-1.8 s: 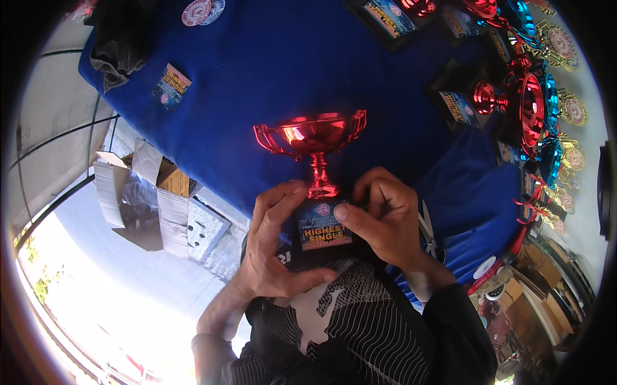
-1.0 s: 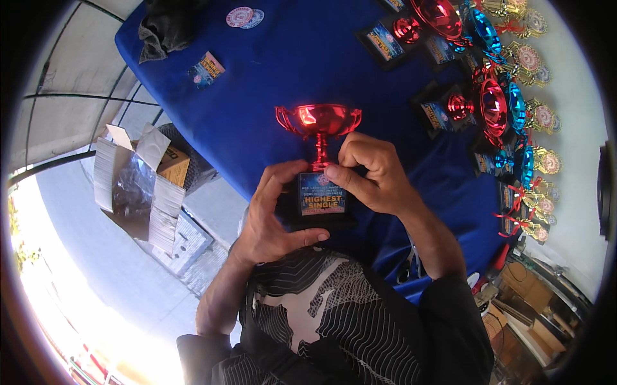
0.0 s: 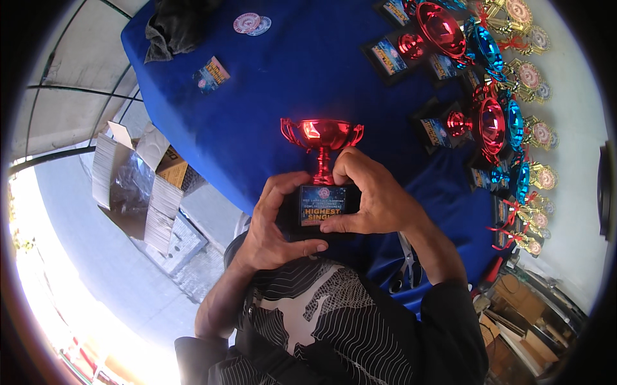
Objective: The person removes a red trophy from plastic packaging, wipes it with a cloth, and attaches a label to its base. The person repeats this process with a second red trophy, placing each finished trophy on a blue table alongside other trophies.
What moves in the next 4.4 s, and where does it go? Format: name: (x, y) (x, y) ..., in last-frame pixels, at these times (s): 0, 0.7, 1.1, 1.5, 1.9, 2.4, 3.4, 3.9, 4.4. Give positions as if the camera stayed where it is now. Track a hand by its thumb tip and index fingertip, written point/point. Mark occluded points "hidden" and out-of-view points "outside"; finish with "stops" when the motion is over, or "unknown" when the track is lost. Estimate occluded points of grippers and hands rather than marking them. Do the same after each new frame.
red cup trophy with black base: (323, 169) (322, 169) (323, 170) (319, 172) (336, 183) (476, 199) (485, 197) stops
red cup trophy with black base: hidden hidden hidden hidden outside outside hidden hidden (320, 176)
clear plastic bag: hidden hidden hidden hidden hidden outside hidden hidden (320, 177)
left hand: (322, 246)/(306, 176) (324, 245)/(308, 177) (324, 245)/(307, 177) (323, 247)/(306, 177) (327, 255)/(321, 199) (215, 102)/(183, 83) outside (377, 202)/(408, 153) (296, 217)/(301, 200)
right hand: (320, 217)/(349, 187) (306, 199)/(334, 179) (312, 213)/(346, 184) (305, 216)/(331, 183) (323, 231)/(333, 183) (449, 195)/(476, 181) (447, 228)/(449, 231) (236, 155)/(255, 100) (304, 224)/(311, 209)

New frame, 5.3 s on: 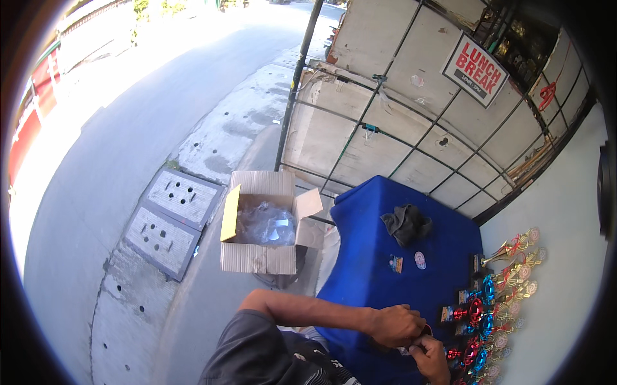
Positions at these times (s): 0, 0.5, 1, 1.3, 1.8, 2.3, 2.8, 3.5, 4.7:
red cup trophy with black base: (420, 337) (407, 335) (408, 335) (406, 341) (403, 330) (404, 341) (414, 349) (405, 346) (395, 356)
clear plastic bag: (422, 335) (417, 330) (424, 331) (428, 330) (423, 324) (423, 331) (433, 343) (412, 339) (419, 342)
left hand: (407, 343)/(409, 337) outside/(490, 379) outside (400, 345)/(418, 338) (393, 349)/(402, 344) (381, 362)/(385, 343) (376, 305)/(374, 298) (385, 347)/(381, 343) (376, 344)/(381, 339)
right hand: (412, 348)/(412, 348) (414, 343)/(412, 343) (411, 342)/(412, 338) (412, 343)/(411, 342) (412, 348)/(411, 346) (397, 366)/(407, 367) (419, 369)/(427, 368) (424, 346)/(424, 339) (375, 369)/(383, 361)

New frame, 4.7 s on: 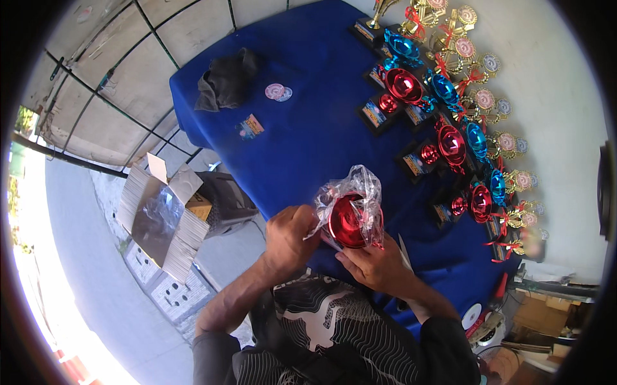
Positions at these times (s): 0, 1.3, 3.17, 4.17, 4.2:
red cup trophy with black base: (351, 224) (337, 229) (270, 304) (341, 208) (343, 209)
clear plastic bag: (351, 199) (325, 206) (251, 193) (161, 211) (161, 210)
left hand: (315, 229)/(309, 224) (320, 263)/(325, 260) (253, 219)/(262, 220) (166, 223)/(165, 229) (163, 222)/(159, 228)
right hand: (341, 258)/(339, 244) (365, 281)/(375, 276) (291, 296)/(263, 280) (336, 193)/(332, 195) (339, 193)/(336, 196)

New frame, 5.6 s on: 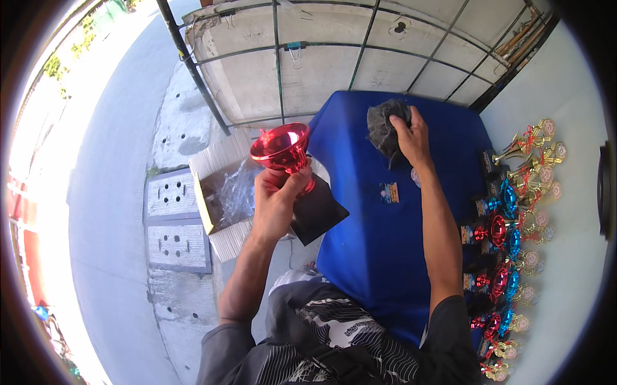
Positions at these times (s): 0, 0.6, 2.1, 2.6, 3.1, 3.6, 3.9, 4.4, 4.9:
red cup trophy with black base: (297, 181) (322, 153) (258, 259) (329, 163) (322, 146) (309, 206) (333, 186) (342, 197) (323, 225)
dark grey cloth: (388, 129) (424, 178) (383, 266) (326, 262) (358, 237) (369, 264) (390, 227) (372, 262) (383, 260)
left hand: (304, 165)/(311, 165) (337, 136)/(341, 130) (267, 268)/(298, 252) (350, 153)/(352, 140) (346, 133)/(342, 127) (361, 242)/(362, 199) (375, 209)/(374, 191) (374, 222)/(371, 196) (358, 249)/(358, 225)
right hand: (391, 121)/(397, 117) (401, 186)/(411, 166) (398, 221)/(390, 220) (335, 269)/(329, 263) (338, 233)/(386, 195) (397, 219)/(397, 197) (361, 250)/(382, 240) (350, 290)/(368, 284) (380, 248)/(388, 243)

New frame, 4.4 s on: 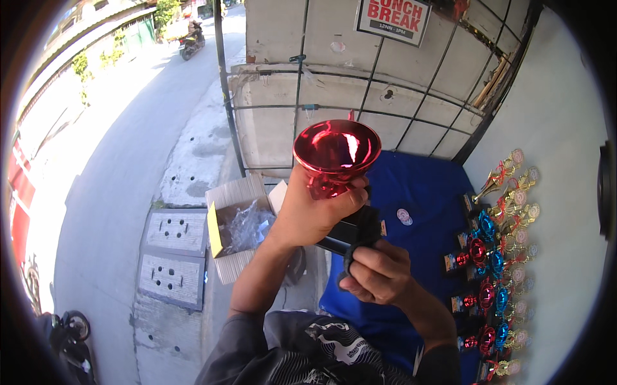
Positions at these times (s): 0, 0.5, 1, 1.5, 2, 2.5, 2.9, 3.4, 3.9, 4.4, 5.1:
red cup trophy with black base: (340, 185) (329, 200) (326, 184) (325, 171) (343, 184) (338, 188) (339, 198) (368, 218) (259, 231) (196, 271) (222, 249)
dark grey cloth: (361, 241) (369, 242) (363, 254) (350, 254) (359, 249) (362, 248) (387, 256) (379, 252) (342, 226) (264, 242) (269, 234)
left hand: (360, 201)/(357, 184) (350, 216)/(350, 201) (352, 187)/(351, 187) (330, 157)/(339, 159) (342, 178)/(346, 176) (338, 182)/(341, 177) (341, 192)/(342, 183) (373, 242)/(373, 203) (272, 248)/(254, 225) (201, 279)/(183, 264) (222, 260)/(203, 234)
right hand: (345, 269)/(359, 261) (367, 236)/(372, 232) (365, 242)/(371, 235) (349, 238)/(356, 230) (343, 260)/(353, 248) (347, 248)/(355, 238) (409, 239)/(401, 232) (354, 244)/(378, 214) (338, 232)/(348, 197) (267, 268)/(259, 257) (281, 225)/(277, 225)

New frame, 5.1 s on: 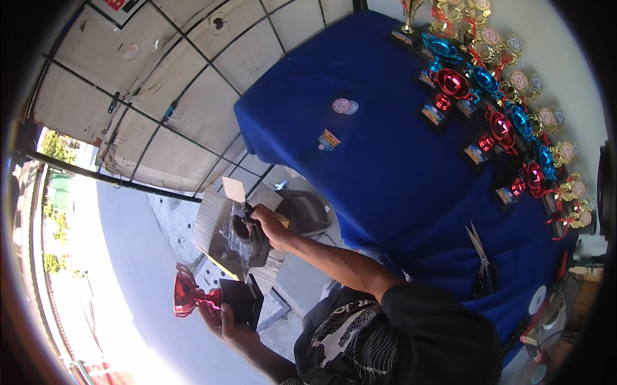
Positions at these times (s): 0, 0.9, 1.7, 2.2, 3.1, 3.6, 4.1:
red cup trophy with black base: (214, 298) (328, 297) (388, 225) (402, 190) stops
dark grey cloth: (249, 233) (438, 339) hidden hidden hidden hidden hidden
black-handled scissors: (483, 261) (483, 261) (483, 261) (481, 257) (361, 108) (347, 109) (305, 88)
left hand: (221, 307)/(199, 294) (323, 311)/(300, 279) (391, 236)/(382, 219) (351, 157)/(340, 144) (339, 151)/(320, 139) (341, 151)/(322, 138) (340, 145)/(318, 139)
right hand: (250, 218)/(248, 219) (462, 340)/(472, 340) (421, 273)/(420, 269) (479, 265)/(487, 260) (348, 109)/(361, 95) (346, 112)/(352, 104) (299, 91)/(307, 89)

